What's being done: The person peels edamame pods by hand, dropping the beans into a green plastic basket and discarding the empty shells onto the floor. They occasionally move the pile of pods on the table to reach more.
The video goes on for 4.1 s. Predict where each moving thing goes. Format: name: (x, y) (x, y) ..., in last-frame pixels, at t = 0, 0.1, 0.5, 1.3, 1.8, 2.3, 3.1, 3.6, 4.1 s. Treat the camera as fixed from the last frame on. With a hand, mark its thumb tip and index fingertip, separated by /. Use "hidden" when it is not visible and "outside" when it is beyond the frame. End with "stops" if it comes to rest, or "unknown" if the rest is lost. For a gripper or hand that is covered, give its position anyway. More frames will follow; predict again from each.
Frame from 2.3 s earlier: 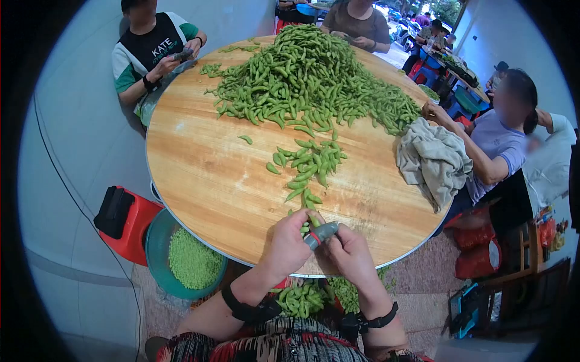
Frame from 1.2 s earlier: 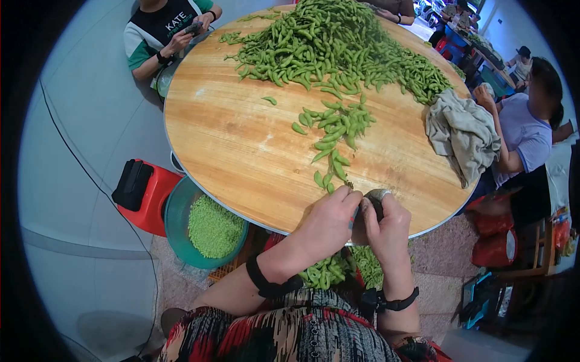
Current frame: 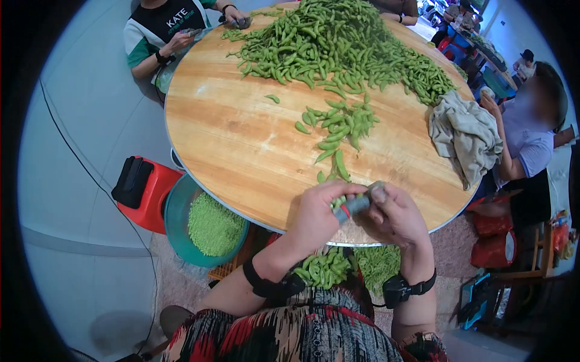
small black-handled blade: (381, 196) (381, 201) (366, 219) hidden hidden hidden hidden hidden hidden
left hand: (358, 205)/(362, 189) (353, 197)/(356, 189) (351, 191)/(352, 190) (357, 203)/(359, 182) (363, 219)/(362, 175) (360, 221)/(369, 202) (193, 220)/(195, 198) (346, 211)/(347, 208) (356, 215)/(358, 213)
right hand: (369, 197)/(364, 206) (387, 184)/(375, 199) (368, 206)/(362, 226) (364, 201)/(359, 206) (367, 200)/(361, 193) (373, 200)/(369, 196) (342, 197)/(349, 194) (355, 215)/(353, 211) (370, 222)/(366, 236)

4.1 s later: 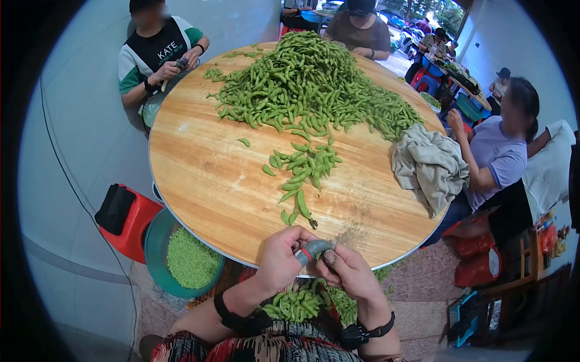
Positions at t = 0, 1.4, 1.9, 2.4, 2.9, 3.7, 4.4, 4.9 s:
small black-handled blade: hidden hidden hidden (314, 253) (320, 261) (333, 233) (342, 213) hidden
green edamame pod: (285, 217) (285, 217) (285, 217) hidden hidden (307, 241) hidden hidden
green edamame pod: hidden hidden hidden (305, 207) (305, 207) (305, 207) (319, 201) (323, 240)
left hand: (314, 248)/(316, 246) (275, 255)/(288, 243) (261, 231)/(264, 220) (298, 239)/(303, 234) (309, 241)/(305, 238) (314, 250)/(316, 242) (308, 269)/(313, 242) (320, 235)/(324, 233)
right hand: (327, 254)/(324, 267) (308, 284)/(309, 288) (303, 224)/(302, 214) (314, 238)/(306, 246) (320, 247)/(310, 254) (320, 247)/(315, 250) (326, 214)/(331, 208) (342, 235)/(334, 239)

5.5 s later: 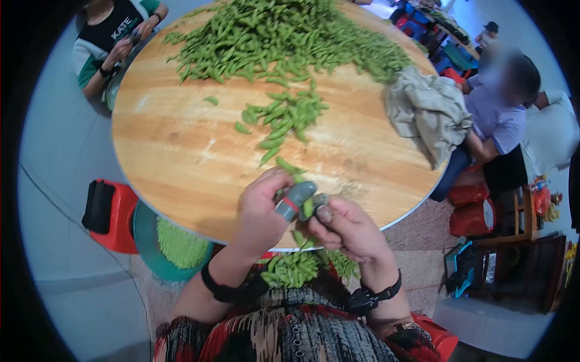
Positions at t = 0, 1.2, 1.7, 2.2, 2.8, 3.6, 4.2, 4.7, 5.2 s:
green edamame pod: (307, 205) (296, 182) (301, 176) (298, 177) (306, 178) hidden hidden hidden hidden
long green edamame pod: (288, 167) (288, 167) (288, 167) (288, 167) (288, 167) (288, 167) (288, 167) (288, 167) (292, 195)
left hand: (306, 190)/(298, 197) (307, 196)/(305, 190) (311, 191)/(313, 178) (299, 180)/(310, 172) (288, 181)/(299, 158) (307, 220)/(321, 188) (283, 203)/(292, 185) (253, 192)/(254, 181) (284, 208)/(284, 182)
right hand: (321, 210)/(311, 219) (317, 202)/(322, 207) (318, 193)/(321, 201) (311, 188)/(311, 191) (321, 174)/(317, 186) (317, 182)/(315, 181) (313, 187)/(317, 180) (293, 184)/(300, 174) (291, 188)/(288, 197)

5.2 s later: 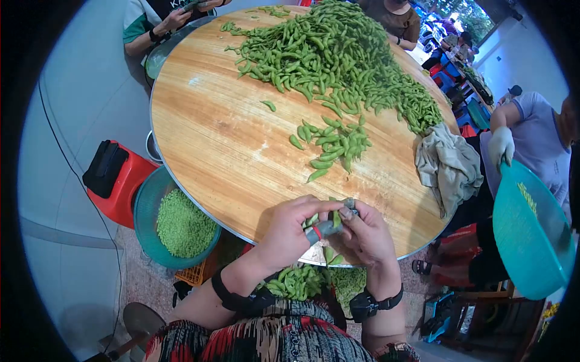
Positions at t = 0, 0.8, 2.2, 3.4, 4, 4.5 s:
green edamame pod: hidden hidden hidden hidden (353, 216) (336, 227)
left hand: (333, 224)/(341, 203) (323, 212)/(324, 210) (317, 214)/(324, 205) (175, 204)/(173, 188) (332, 205)/(339, 184) (340, 211)/(337, 216)
right hand: (343, 209)/(336, 216) (334, 221)/(323, 225) (328, 205)/(331, 201) (325, 180)/(331, 172) (357, 220)/(353, 225) (356, 233)/(341, 250)

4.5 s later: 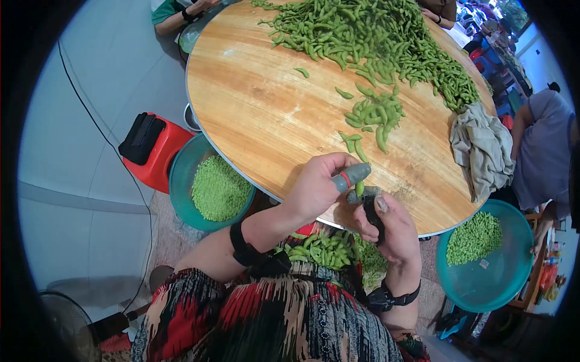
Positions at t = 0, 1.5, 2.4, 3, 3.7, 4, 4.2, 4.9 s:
small black-handled blade: (372, 214) (388, 146) (366, 193) (374, 146) (366, 185) (367, 191) (370, 189) (380, 180)
green edamame pod: (361, 151) (361, 151) (361, 151) (347, 156) (353, 172) (353, 170) (358, 179) (358, 171)
left hand: (364, 171)/(362, 177) (337, 209)/(360, 196) (356, 169)/(358, 169) (323, 163)/(333, 154) (342, 163)/(347, 155) (351, 160)/(348, 158) (358, 169)/(358, 172) (359, 183)/(365, 172)
right hand: (378, 195)/(363, 213) (374, 145)/(376, 141) (367, 175)/(356, 181) (354, 143)/(356, 150) (362, 167)/(352, 178) (371, 173)/(359, 193) (366, 176)/(357, 183) (371, 183)/(363, 178)

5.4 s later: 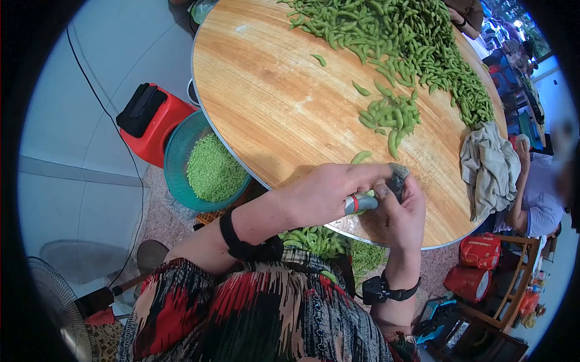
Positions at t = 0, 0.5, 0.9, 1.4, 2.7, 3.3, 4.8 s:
small black-handled blade: (396, 186) (392, 178) (388, 171) (379, 204) hidden hidden (390, 172)
green edamame pod: (361, 157) (361, 157) (369, 158) (365, 178) hidden (397, 140) hidden
left hand: (365, 202)/(383, 174) (328, 130)/(334, 124) (348, 158)/(359, 148) (367, 167)/(364, 162) (386, 149)/(408, 119) (373, 148)/(378, 141) (371, 129)/(383, 137)
right hand: (378, 186)/(384, 169) (365, 244)/(361, 230) (376, 169)/(374, 165) (386, 193)/(369, 200) (398, 130)/(394, 134) (409, 142)/(404, 144) (392, 157)/(377, 163)

